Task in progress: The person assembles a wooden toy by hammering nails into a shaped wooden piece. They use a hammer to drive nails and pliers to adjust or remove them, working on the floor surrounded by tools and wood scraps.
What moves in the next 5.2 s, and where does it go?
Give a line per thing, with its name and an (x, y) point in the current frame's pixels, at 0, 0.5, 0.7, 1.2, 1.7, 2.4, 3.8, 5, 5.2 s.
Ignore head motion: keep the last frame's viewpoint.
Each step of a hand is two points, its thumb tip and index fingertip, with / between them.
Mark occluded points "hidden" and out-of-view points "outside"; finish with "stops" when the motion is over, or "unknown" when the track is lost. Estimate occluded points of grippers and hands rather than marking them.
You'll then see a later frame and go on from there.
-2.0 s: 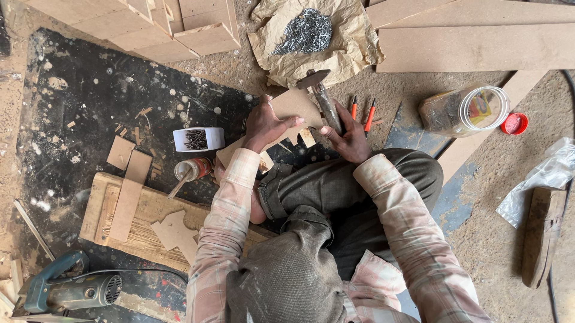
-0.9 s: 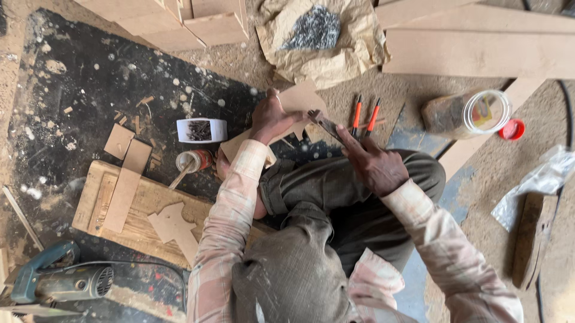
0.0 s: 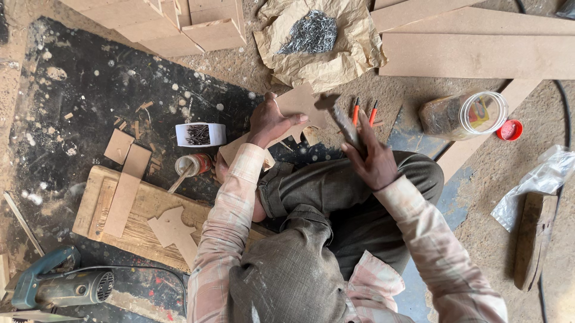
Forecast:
hammer with wooden handle: (344, 124) (331, 92) (326, 96) (322, 93) (321, 92) (337, 97) (332, 92) stops
orange-handled pliers: (364, 118) (364, 118) (364, 118) (364, 118) (364, 118) (364, 118) (334, 106) (324, 114) (328, 112)
left hand: (305, 121)/(273, 96) (304, 121)/(272, 96) (304, 121)/(272, 96) (304, 122)/(272, 97) (302, 123)/(272, 98) (302, 123)/(270, 98) (311, 120)/(279, 101) (308, 119)/(284, 103) (311, 119)/(284, 103)
right hand: (344, 146)/(360, 112) (315, 123)/(335, 103) (313, 135)/(331, 107) (315, 133)/(317, 100) (313, 119)/(314, 98) (339, 97)/(336, 100) (358, 94)/(343, 91) (329, 108)/(322, 98) (346, 98)/(335, 90)

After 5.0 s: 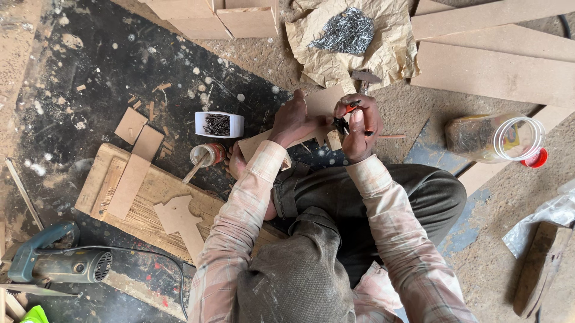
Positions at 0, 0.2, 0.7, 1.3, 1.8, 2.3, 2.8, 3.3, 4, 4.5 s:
orange-handled pliers: (351, 119) (355, 117) (351, 120) (388, 107) (384, 123) (383, 124) (384, 125) (388, 121) (388, 116) (384, 127)
shaped wooden toy piece: (301, 121) (301, 121) (301, 121) (303, 122) (299, 123) (296, 124) (296, 124) (296, 124) (291, 125) (285, 106)
left hand: (326, 119)/(302, 99) (329, 119)/(303, 100) (329, 120)/(302, 99) (330, 120)/(301, 96) (325, 122)/(297, 92) (340, 142)/(333, 112) (345, 140)/(347, 125) (306, 140)/(309, 132) (276, 148)/(278, 117) (258, 109)/(280, 87)
right hand: (356, 113)/(349, 101) (375, 104)/(364, 94) (355, 113)/(347, 103) (444, 91)/(415, 87) (431, 107)/(411, 104) (430, 107)/(412, 103) (436, 110)/(410, 98) (441, 110)/(410, 99) (377, 104)/(385, 111) (334, 137)/(334, 118)

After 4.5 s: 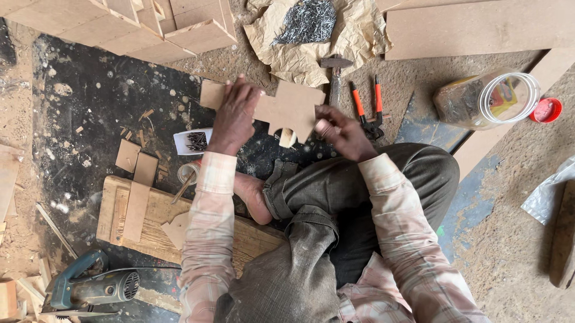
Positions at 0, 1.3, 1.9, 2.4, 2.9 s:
shaped wooden toy piece: (269, 107) (260, 104) (254, 105) (257, 108) (259, 115)
left hand: (244, 115)/(261, 89) (236, 112)/(249, 87) (234, 116)/(242, 86) (235, 119)/(246, 89) (273, 55)/(271, 49)
right hand: (322, 129)/(322, 109) (302, 140)/(302, 120) (293, 136)/(299, 120) (290, 143)/(298, 124) (296, 151)/(303, 132)

